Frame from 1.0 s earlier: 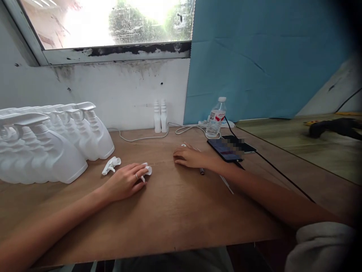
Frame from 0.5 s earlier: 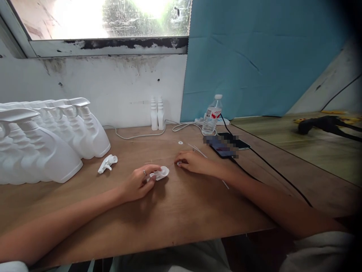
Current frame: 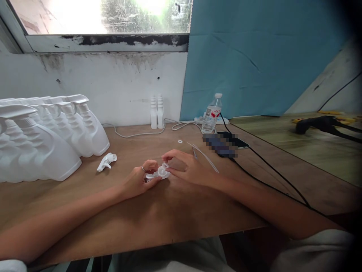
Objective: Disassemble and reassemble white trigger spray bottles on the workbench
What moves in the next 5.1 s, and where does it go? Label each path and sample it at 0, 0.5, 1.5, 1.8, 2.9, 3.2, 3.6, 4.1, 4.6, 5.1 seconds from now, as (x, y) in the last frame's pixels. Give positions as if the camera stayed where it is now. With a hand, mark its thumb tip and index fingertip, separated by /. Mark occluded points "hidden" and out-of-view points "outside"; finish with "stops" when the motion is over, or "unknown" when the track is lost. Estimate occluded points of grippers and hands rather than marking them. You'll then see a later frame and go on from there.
white trigger spray head: (159, 174) (159, 173) (160, 175) (161, 174) (161, 174) (160, 173) (160, 173) (161, 174) (159, 174) (165, 166)
thin translucent dip tube: (205, 156) (205, 156) (205, 156) (220, 174) (185, 135) (182, 135) (165, 132) (145, 135) (137, 140) (152, 132)
left hand: (159, 179)/(157, 168) (158, 177)/(160, 169) (159, 177)/(160, 174) (159, 177)/(160, 170) (159, 177)/(161, 166) (159, 178)/(161, 166) (160, 177)/(161, 166) (160, 176)/(158, 171) (159, 177)/(158, 171) (159, 161)/(159, 157)
right hand: (168, 168)/(163, 160) (167, 174)/(163, 169) (166, 180)/(153, 171) (181, 152)/(179, 152) (177, 151)/(174, 153) (172, 157)/(169, 159) (161, 160)/(165, 165) (161, 162)/(163, 166) (161, 164)/(170, 170) (168, 166)/(169, 160)

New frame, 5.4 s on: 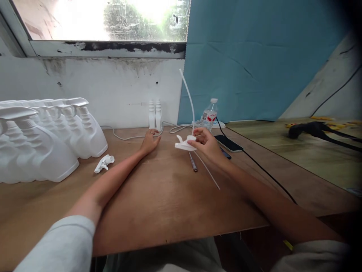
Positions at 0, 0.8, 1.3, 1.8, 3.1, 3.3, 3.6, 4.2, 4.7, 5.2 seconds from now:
white trigger spray head: (186, 144) (200, 137) (216, 129) (216, 130) (204, 137) (200, 119) (181, 101) (162, 109) (161, 111) (160, 112)
white plastic spray bottle body: (152, 115) (150, 114) (149, 118) (155, 123) (171, 137) (166, 137) (161, 145) (159, 153) (154, 154) (152, 155)
thin translucent dip tube: (189, 97) (184, 101) (183, 112) (187, 115) hidden hidden hidden hidden hidden hidden
left hand: (159, 136)/(159, 133) (151, 129)/(152, 124) (139, 134)/(144, 132) (141, 135)/(147, 134) (152, 143)/(160, 145) (153, 149)/(160, 150) (155, 164)/(159, 164) (145, 105)/(150, 106) (162, 107)/(164, 106) (161, 108)/(158, 111)
right hand: (188, 141)/(193, 133) (199, 131)/(206, 125) (211, 126)/(212, 121) (211, 129)/(211, 125) (207, 127)/(200, 131) (204, 128)/(197, 123) (181, 111)/(179, 109) (163, 115)/(161, 115) (159, 120)/(159, 116) (157, 122)/(156, 121)

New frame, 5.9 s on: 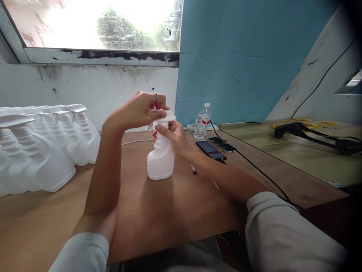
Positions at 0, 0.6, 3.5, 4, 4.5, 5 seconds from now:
white trigger spray head: (163, 118) (168, 119) hidden hidden hidden (41, 118)
white plastic spray bottle body: (161, 157) (167, 162) hidden (68, 159) stops
left hand: (162, 114)/(160, 117) (169, 116)/(171, 117) unknown
right hand: (156, 126)/(159, 126) (161, 141)/(156, 137) (178, 158)/(177, 159) stops

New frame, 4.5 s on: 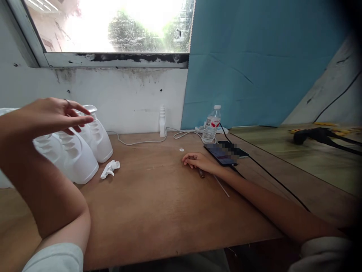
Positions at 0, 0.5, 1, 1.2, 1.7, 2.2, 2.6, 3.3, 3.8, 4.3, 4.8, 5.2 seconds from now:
white trigger spray head: (110, 168) (110, 168) (136, 170) (147, 171) (159, 183) stops
small white ring gasket: (182, 150) (182, 150) (182, 150) (182, 150) (182, 150) (182, 150) (182, 150) (182, 150) (181, 150) (181, 150) (179, 158) (180, 164)
left hand: (93, 118)/(82, 114) (120, 159)/(121, 153) (125, 166)/(132, 165) (145, 176)/(153, 168) (163, 188)/(164, 180) stops
right hand: (185, 161)/(184, 162) (185, 161)/(183, 162) (185, 161)/(181, 163) (185, 161)/(181, 164) (185, 161)/(180, 164) (184, 161)/(181, 164) (185, 161)/(181, 165) (185, 161)/(181, 164) (181, 159)/(179, 153) (180, 160)/(179, 154) (180, 162)/(175, 157) (180, 164)/(177, 165)

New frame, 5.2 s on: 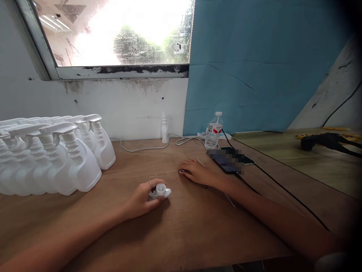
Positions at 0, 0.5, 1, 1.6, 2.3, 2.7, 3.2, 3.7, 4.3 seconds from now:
white trigger spray head: (160, 192) (162, 195) (164, 198) stops
small white ring gasket: (182, 172) (180, 177) (167, 189) (165, 193) hidden hidden hidden hidden hidden
left hand: (164, 198)/(166, 188) (165, 201)/(168, 186) (169, 205)/(164, 190) (168, 205)/(163, 197) (167, 206)/(163, 201) (168, 205)/(166, 203) stops
right hand: (182, 172)/(179, 173) (182, 175)/(181, 177) (173, 194)/(167, 193) (175, 200)/(166, 201) (175, 199)/(167, 200) (174, 199)/(168, 201) stops

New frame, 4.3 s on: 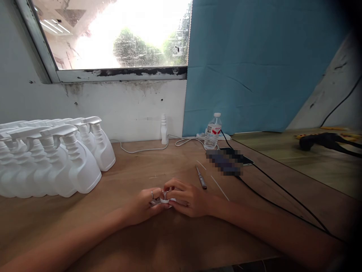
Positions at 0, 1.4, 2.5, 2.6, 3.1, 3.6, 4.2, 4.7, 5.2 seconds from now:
thin translucent dip tube: (214, 180) (214, 180) (212, 174) (209, 167) (205, 140) (195, 159) (195, 164) (188, 160) (187, 166)
left hand: (167, 206)/(164, 204) (166, 207)/(166, 199) (166, 207)/(167, 198) (166, 206)/(168, 197) (167, 207)/(167, 199) (168, 208)/(170, 197) (168, 207)/(171, 198) (168, 208)/(171, 198) (170, 208)/(168, 203)
right hand: (172, 202)/(167, 202) (179, 196)/(170, 189) (209, 176)/(216, 179) (207, 170)/(212, 173) (196, 152)/(196, 153) (178, 183)/(176, 179) (170, 190)/(170, 189) (168, 193)/(169, 197) (167, 196)/(171, 201)

